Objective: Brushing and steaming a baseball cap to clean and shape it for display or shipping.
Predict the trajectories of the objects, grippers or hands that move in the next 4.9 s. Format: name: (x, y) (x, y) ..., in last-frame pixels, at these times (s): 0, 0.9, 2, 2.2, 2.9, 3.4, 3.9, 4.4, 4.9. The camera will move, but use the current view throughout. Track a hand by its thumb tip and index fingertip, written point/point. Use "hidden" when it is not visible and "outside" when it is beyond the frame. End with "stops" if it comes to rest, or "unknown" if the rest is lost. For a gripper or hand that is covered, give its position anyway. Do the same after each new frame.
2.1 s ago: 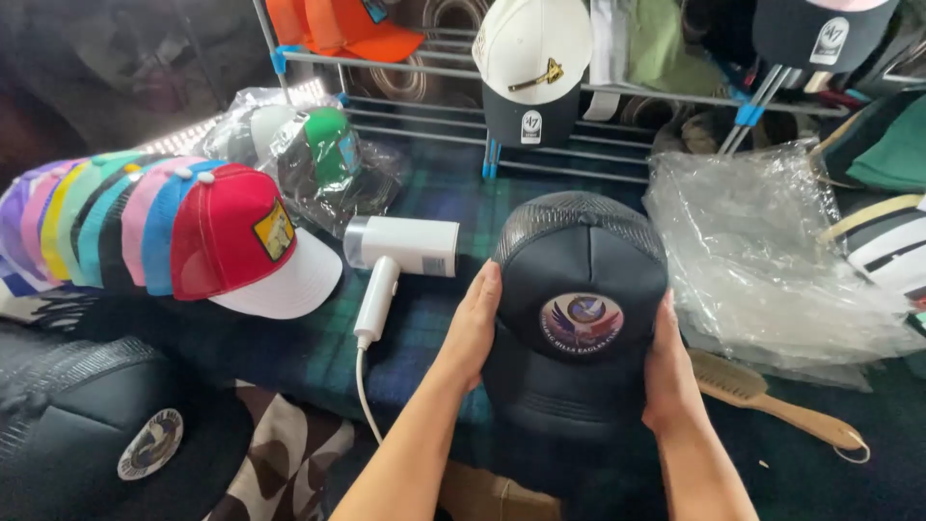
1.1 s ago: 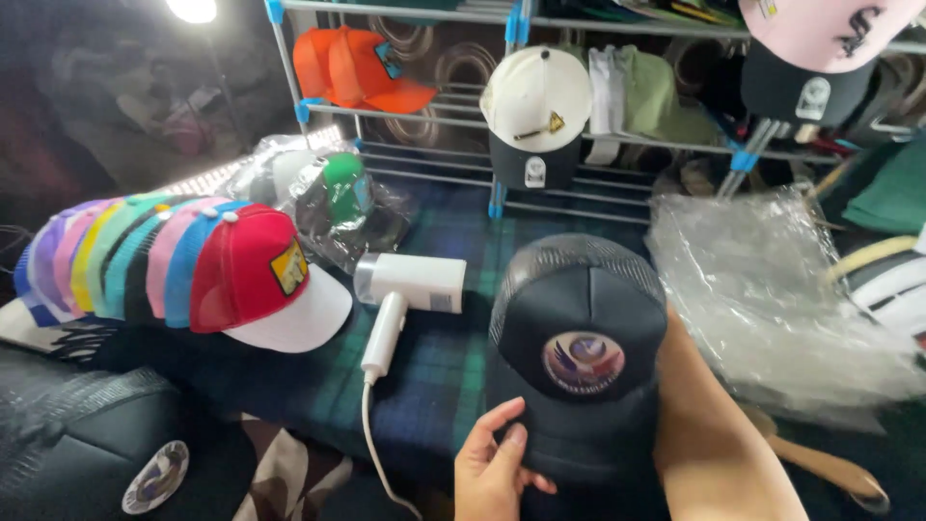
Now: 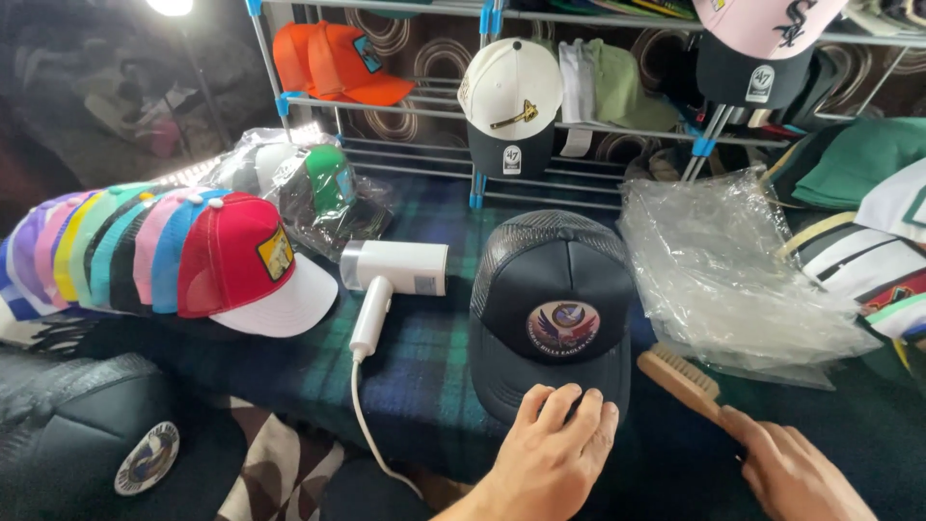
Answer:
wooden bristle brush: (703, 399) (631, 220) (579, 214) (612, 231) (629, 222) (633, 243) (662, 333) (624, 218) (636, 285)
left hand: (609, 427)/(612, 407) (589, 452)/(608, 416) (592, 437)/(613, 399) (606, 291)/(589, 256) (596, 308)/(584, 271) (586, 306)/(585, 270) (576, 295)/(574, 265) (566, 278)/(550, 262) (565, 282)/(550, 261)
right hand: (747, 474)/(721, 411) (657, 227)/(652, 218) (619, 229)/(603, 213) (627, 246)/(621, 253) (656, 231)/(644, 226) (659, 259)/(647, 252) (665, 376)/(666, 344) (651, 236)/(636, 224) (639, 286)/(629, 294)

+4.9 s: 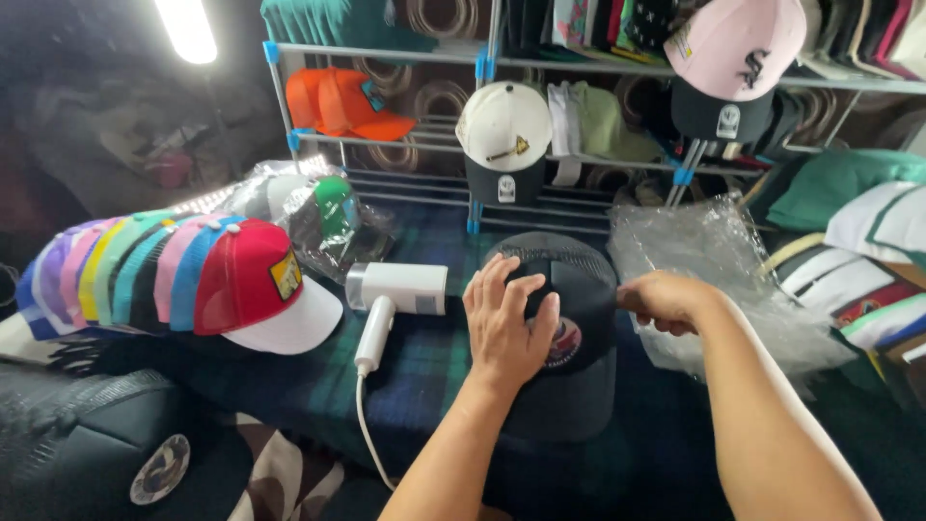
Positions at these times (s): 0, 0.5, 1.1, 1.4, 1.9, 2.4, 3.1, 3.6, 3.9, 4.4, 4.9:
wooden bristle brush: (621, 301) (602, 240) (633, 325) (636, 350) (607, 244) (638, 352) (607, 235) (576, 253) (457, 294) (518, 223) (547, 236)
left hand: (555, 297)/(541, 279) (548, 303)/(538, 282) (547, 302)/(539, 284) (548, 305)/(539, 285) (554, 302)/(540, 278) (553, 303)/(540, 280) (610, 292)/(579, 242) (563, 258)/(566, 223) (470, 303)/(451, 300) (492, 230)/(498, 230) (523, 238)/(536, 233)
right hand: (625, 303)/(617, 311) (631, 248)/(619, 245) (646, 357)/(644, 336) (649, 387)/(645, 367) (633, 264)/(623, 253) (656, 392)/(651, 373) (612, 294)/(626, 277) (544, 324)/(545, 298) (553, 325)/(551, 298) stops

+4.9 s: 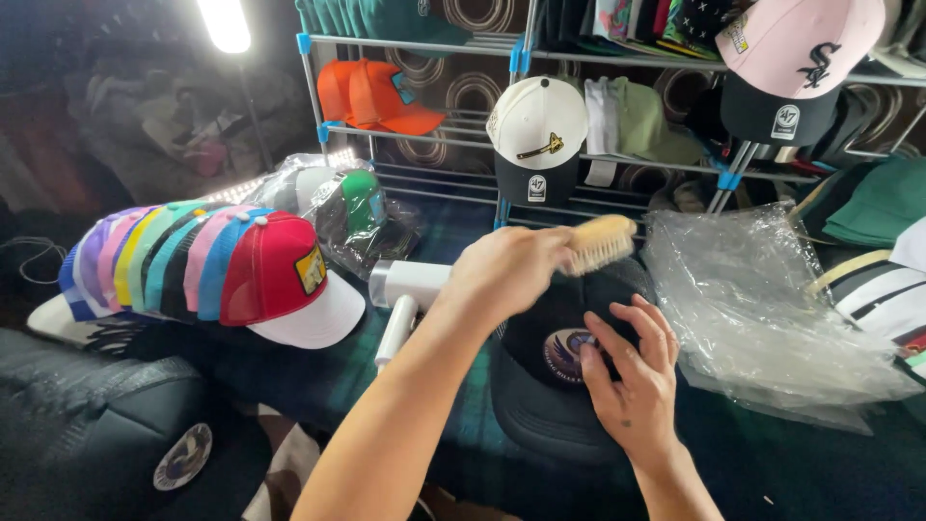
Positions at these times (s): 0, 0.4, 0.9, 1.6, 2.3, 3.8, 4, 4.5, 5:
wooden bristle brush: (586, 247) (496, 276) (493, 304) (485, 299) (561, 273) (536, 246) (521, 239) (512, 245) (479, 302)
left hand: (559, 249)/(573, 244) (474, 311)/(473, 279) (484, 338)/(480, 303) (466, 327)/(468, 303) (508, 296)/(541, 257) (513, 250)/(515, 263) (483, 238)/(490, 244) (467, 254)/(478, 256) (463, 296)/(469, 286)
right hand: (591, 345)/(590, 318) (603, 319)/(612, 288) (634, 292)/(625, 269) (632, 290)/(625, 267) (629, 289)/(625, 268) (646, 306)/(647, 284) stops

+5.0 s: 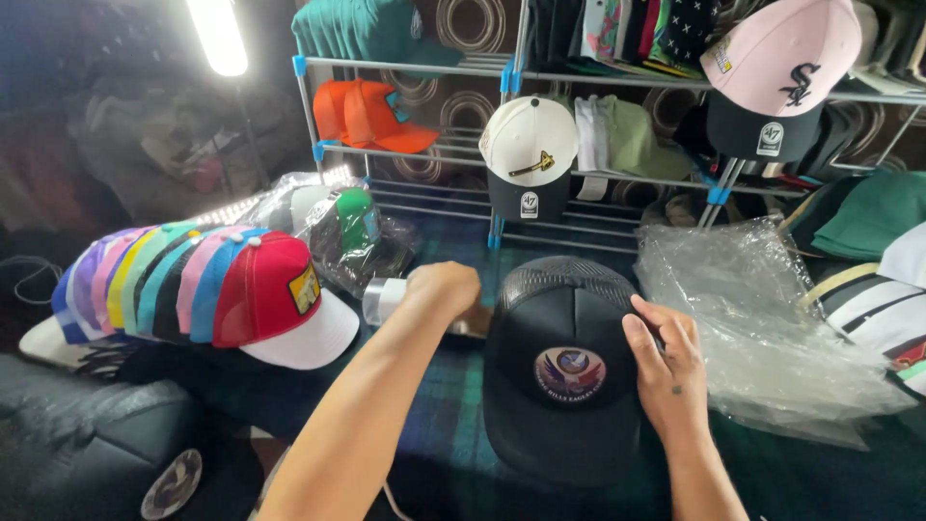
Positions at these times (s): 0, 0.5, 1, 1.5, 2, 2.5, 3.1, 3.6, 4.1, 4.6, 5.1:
wooden bristle brush: (470, 321) (476, 299) (462, 372) (515, 297) (465, 336) (550, 297) (473, 300) (576, 285) (605, 251) (639, 303) (638, 272)
left hand: (454, 316)/(460, 305) (453, 301)/(455, 310) (445, 404)/(439, 369) (487, 337)/(500, 287) (442, 361)/(444, 331) (506, 328)/(533, 284) (468, 341)/(468, 327) (593, 357)/(572, 328) (589, 388)/(579, 341) (587, 351)/(571, 341) (598, 357)/(574, 336)
right hand: (632, 324)/(631, 301) (631, 325)/(637, 304) (628, 318)/(635, 304) (630, 324)/(635, 305) (630, 321)/(635, 304) (628, 324)/(633, 305) (592, 360)/(611, 330) (620, 330)/(612, 285) (631, 261)/(627, 261) (641, 303)/(664, 320) (676, 275)/(665, 273)

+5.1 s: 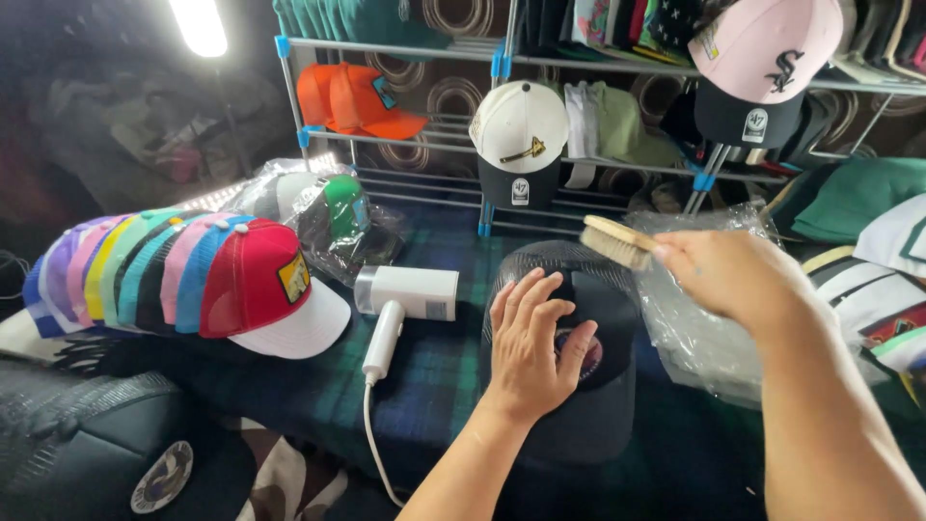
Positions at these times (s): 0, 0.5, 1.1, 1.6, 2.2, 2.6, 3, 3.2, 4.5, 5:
wooden bristle brush: (631, 246) (625, 257) (639, 252) (670, 324) (634, 279) (653, 331) (675, 340) (654, 366) (592, 241) (592, 250)
left hand: (595, 327)/(572, 308) (591, 323)/(567, 306) (532, 295)/(531, 275) stops
right hand: (668, 246)/(657, 246) (651, 269)/(656, 283) (667, 276)/(659, 268) (683, 368)/(688, 344) (655, 315)/(654, 301) (666, 378)/(666, 346) (673, 390)/(679, 356) (673, 406)/(669, 383) (626, 246)/(609, 237) (634, 259)/(615, 245)

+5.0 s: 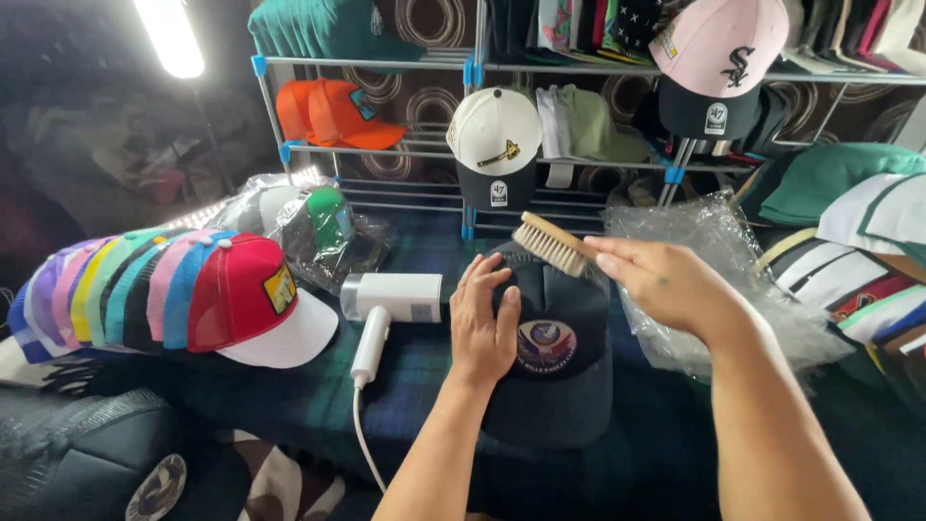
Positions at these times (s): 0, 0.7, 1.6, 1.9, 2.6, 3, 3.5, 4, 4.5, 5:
wooden bristle brush: (567, 246) (629, 306) (612, 315) (586, 219) (522, 227) (532, 220) (457, 295) (503, 233) (539, 231) (519, 238)
left hand: (514, 288)/(509, 269) (512, 291)/(510, 272) (511, 287)/(508, 271) (610, 271)/(572, 226) (480, 235)/(507, 235) (513, 218)/(519, 218) (461, 301)/(446, 280) (463, 240)/(469, 249) (513, 233)/(528, 238) (481, 270)/(493, 246)
right hand: (606, 253)/(589, 240) (642, 344)/(644, 319) (625, 312)/(613, 314) (598, 283)/(603, 264) (557, 330)/(564, 300) stops

